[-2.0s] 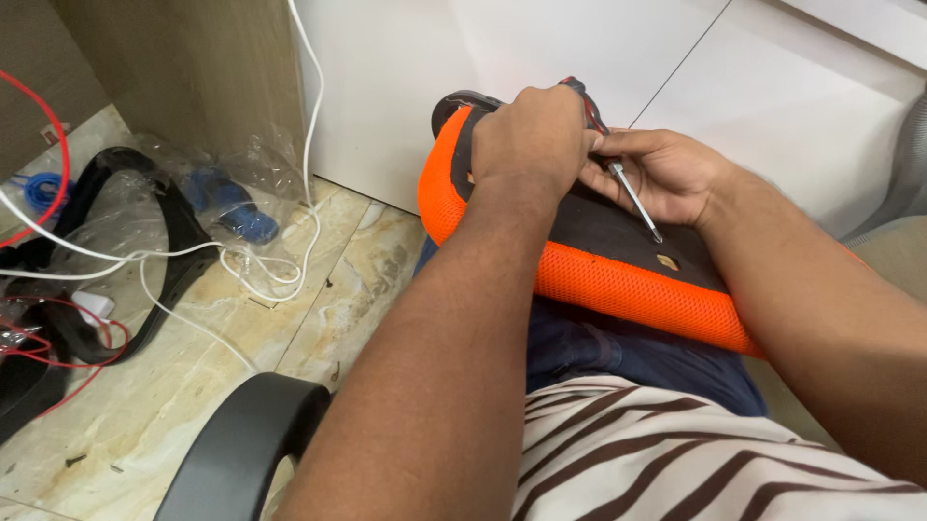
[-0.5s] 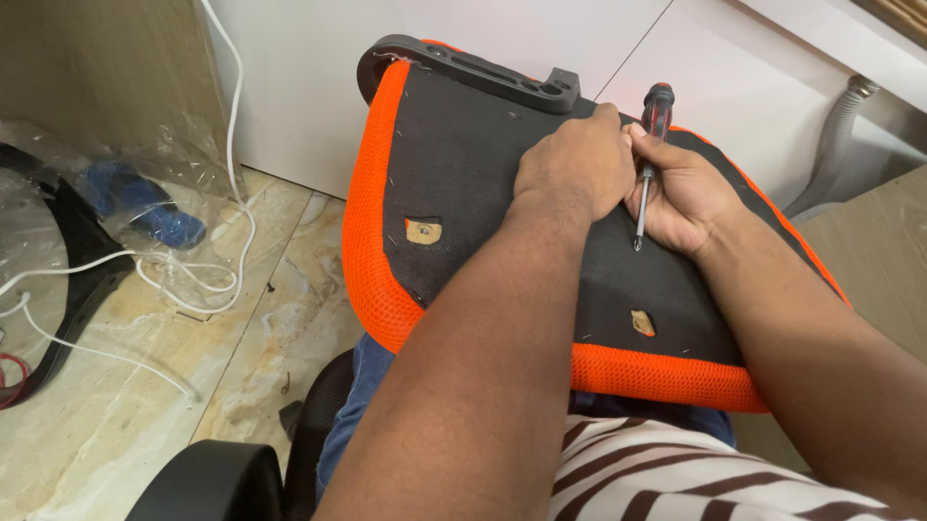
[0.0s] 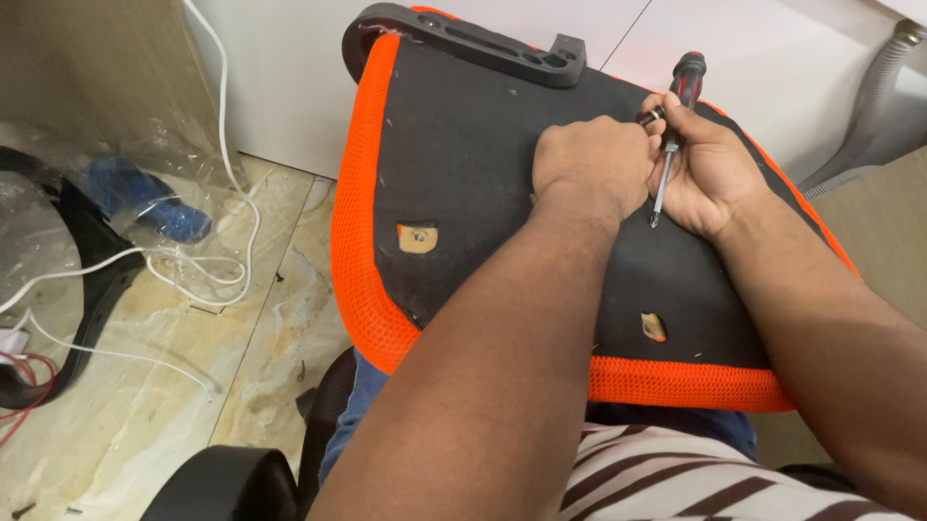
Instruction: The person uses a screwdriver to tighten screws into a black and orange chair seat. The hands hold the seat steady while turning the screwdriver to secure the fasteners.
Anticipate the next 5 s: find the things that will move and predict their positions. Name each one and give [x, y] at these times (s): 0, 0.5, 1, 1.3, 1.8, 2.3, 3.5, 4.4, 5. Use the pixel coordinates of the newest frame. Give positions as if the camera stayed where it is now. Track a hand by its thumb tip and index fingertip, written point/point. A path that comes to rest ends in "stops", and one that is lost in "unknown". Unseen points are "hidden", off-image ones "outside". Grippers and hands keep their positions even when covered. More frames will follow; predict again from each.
black and orange chair seat: [558, 224] [562, 225] [549, 211] [562, 222] [576, 238] [569, 235] [554, 217] [548, 217] [525, 218]
red and black screwdriver: [674, 137] [669, 135] [672, 131] [679, 133] [672, 147] [671, 141] [669, 154] [719, 131] [700, 117]
dark metal screw: [649, 117] [641, 123] [642, 123] [649, 122] [642, 139] [639, 135] hidden hidden hidden
left hand: [638, 159]/[612, 184] [618, 168]/[613, 174] [617, 165]/[606, 172] [608, 160]/[607, 171] [614, 174]/[609, 180] [610, 187]/[608, 192] [619, 172]/[610, 174] [617, 134]/[615, 126] [642, 114]/[640, 120]
right hand: [671, 95]/[657, 106] [658, 106]/[648, 103] [661, 100]/[649, 98] [671, 103]/[661, 96] [659, 123]/[647, 112] [658, 118]/[647, 107] [646, 139]/[637, 137] [706, 101]/[701, 109] [694, 88]/[684, 96]

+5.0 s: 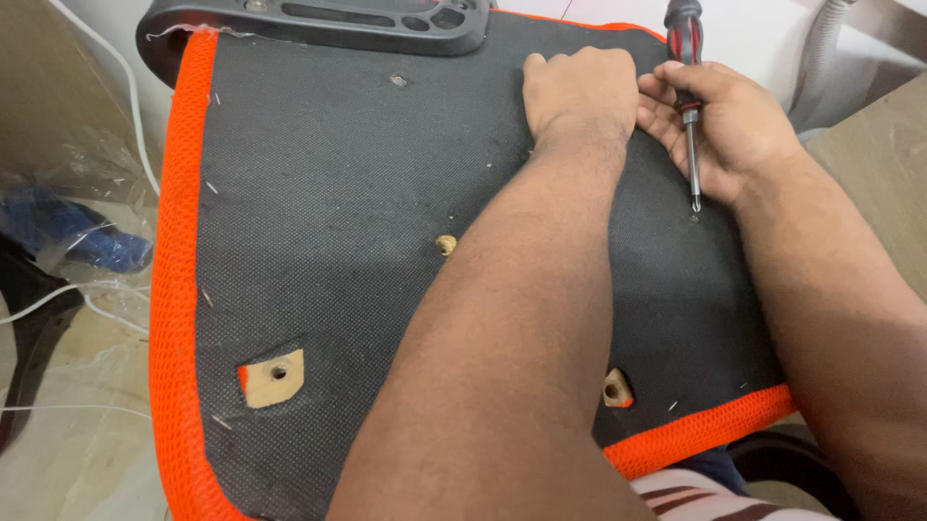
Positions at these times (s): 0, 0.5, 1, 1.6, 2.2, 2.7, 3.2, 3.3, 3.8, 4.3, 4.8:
black and orange chair seat: [471, 246] [483, 249] [484, 256] [486, 265] [483, 257] [490, 256] [493, 253] [491, 255] stops
red and black screwdriver: [690, 101] [654, 101] [653, 105] [703, 73] [692, 34] [716, 11] [712, 10] [721, 17] [702, 11] [700, 10] [707, 14]
left hand: [611, 102]/[609, 108] [606, 95]/[603, 109] [614, 121]/[603, 132] [612, 122]/[611, 129] [612, 111]/[609, 126] [617, 99]/[612, 119] [610, 111]/[608, 129] [612, 106]/[610, 127] [607, 113]/[607, 127] stops
right hand: [679, 62]/[666, 73] [628, 87]/[638, 78] [630, 95]/[631, 93] [713, 52]/[700, 38] [653, 87]/[647, 85] [655, 67]/[659, 56] [652, 71]/[656, 56] [656, 71]/[663, 57] [646, 74]/[643, 48] [647, 71]/[647, 56] [652, 79]/[655, 48]

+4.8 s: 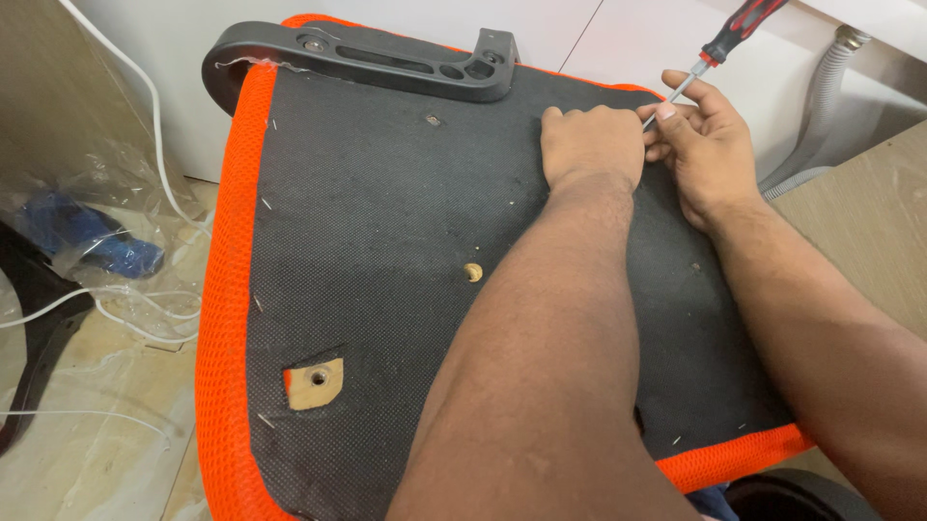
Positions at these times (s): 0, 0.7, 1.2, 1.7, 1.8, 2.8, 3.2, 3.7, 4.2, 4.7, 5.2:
left hand: [621, 145]/[617, 156] [623, 145]/[617, 156] [626, 142]/[622, 153] [626, 142]/[623, 152] [625, 143]/[620, 154] [628, 144]/[622, 154] [626, 148]/[620, 153] [627, 144]/[622, 151] [626, 145]/[625, 156] [625, 141]/[621, 151] [597, 137]/[592, 146]

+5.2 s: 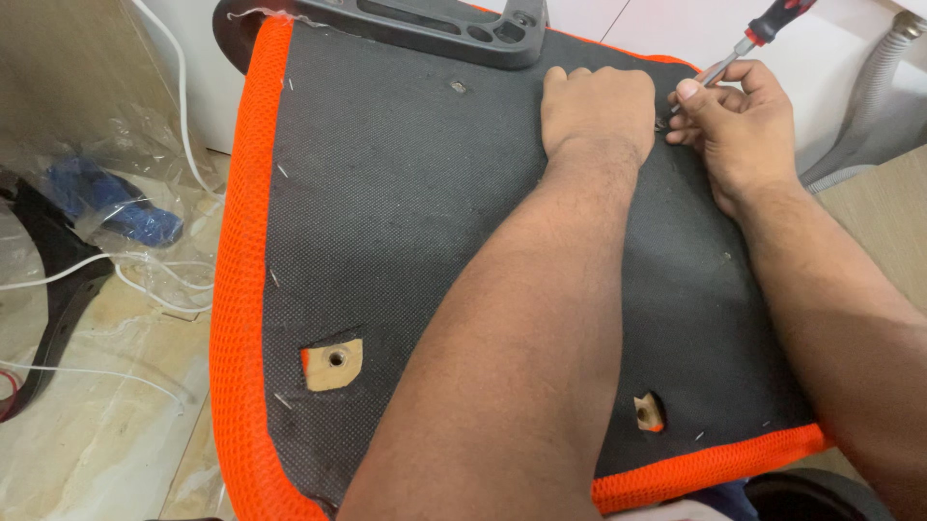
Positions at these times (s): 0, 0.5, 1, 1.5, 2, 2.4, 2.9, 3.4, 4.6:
right hand: [687, 85]/[700, 78] [689, 95]/[687, 79] [690, 92]/[681, 84] [694, 93]/[692, 89] [697, 96]/[690, 80] [695, 92]/[688, 83] [692, 94]/[698, 81] [699, 90]/[692, 74] [699, 89]/[696, 72]

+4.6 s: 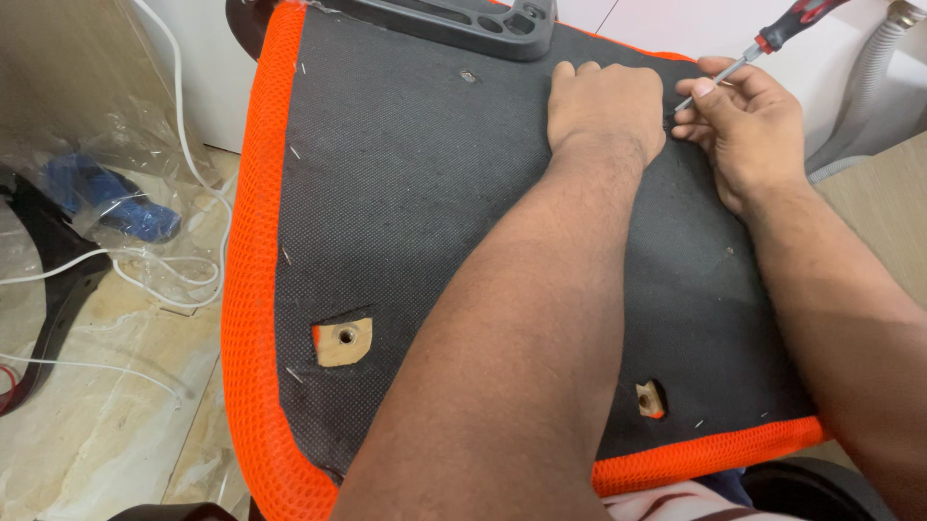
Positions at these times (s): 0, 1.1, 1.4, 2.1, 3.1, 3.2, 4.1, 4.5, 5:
black and orange chair seat: [524, 242] [521, 244] [522, 242] [524, 243] [523, 223] [525, 214] [538, 212] [537, 213] [530, 210]
red and black screwdriver: [769, 41] [756, 32] [757, 34] [757, 36] [800, 47] [808, 53] [846, 69] [811, 72] [793, 51]
left hand: [638, 118]/[632, 123] [636, 121]/[630, 129] [636, 126]/[626, 133] [635, 125]/[631, 125] [640, 132]/[641, 115] [641, 132]/[643, 110] [715, 159]/[723, 157] [696, 166]/[710, 141] [686, 190]/[689, 148]
right hand: [703, 84]/[700, 68] [700, 92]/[697, 69] [698, 92]/[701, 73] [702, 83]/[690, 86] [728, 74]/[729, 78] [734, 75]/[733, 81] [771, 83]/[775, 88] [752, 94]/[751, 101] [733, 103]/[731, 83]

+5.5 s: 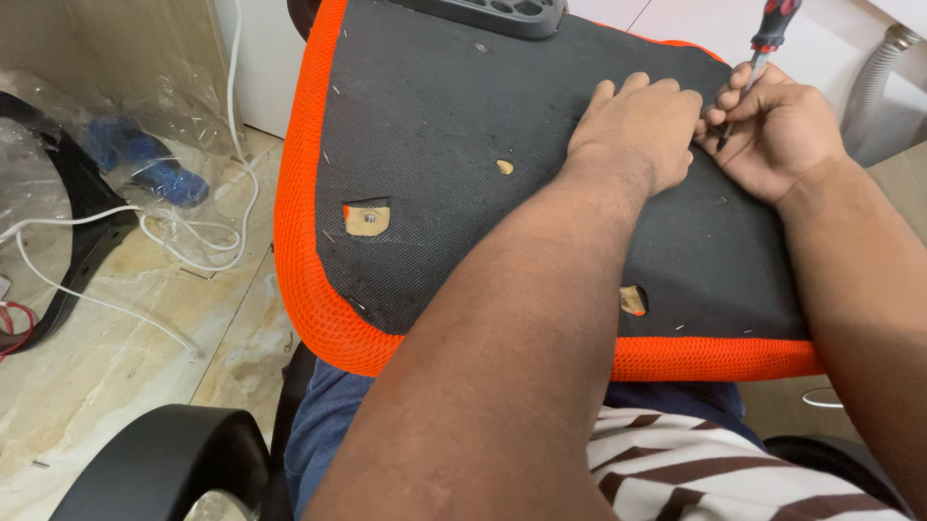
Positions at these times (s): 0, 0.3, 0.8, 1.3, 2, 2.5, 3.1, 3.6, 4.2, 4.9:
red and black screwdriver: [766, 41] [788, 52] [780, 78] [792, 78] [790, 85] [788, 84] [785, 85] [784, 70] [777, 81] [793, 109]
left hand: [685, 158]/[683, 132] [688, 154]/[686, 124] [743, 156]/[719, 170] [705, 184]/[710, 188] [704, 194]/[702, 178] [707, 182]/[707, 156] [701, 179]/[698, 161] [689, 180]/[694, 177] [689, 181]/[695, 172] [716, 185]/[707, 172]
right hand: [736, 106]/[743, 80] [802, 61]/[797, 56] [851, 32]/[783, 96] [879, 37]/[791, 91] [899, 51]/[786, 104] [886, 34]/[803, 57] [889, 23]/[809, 31] [848, 30]/[793, 46] [820, 41]/[778, 50] [834, 69]/[785, 80]

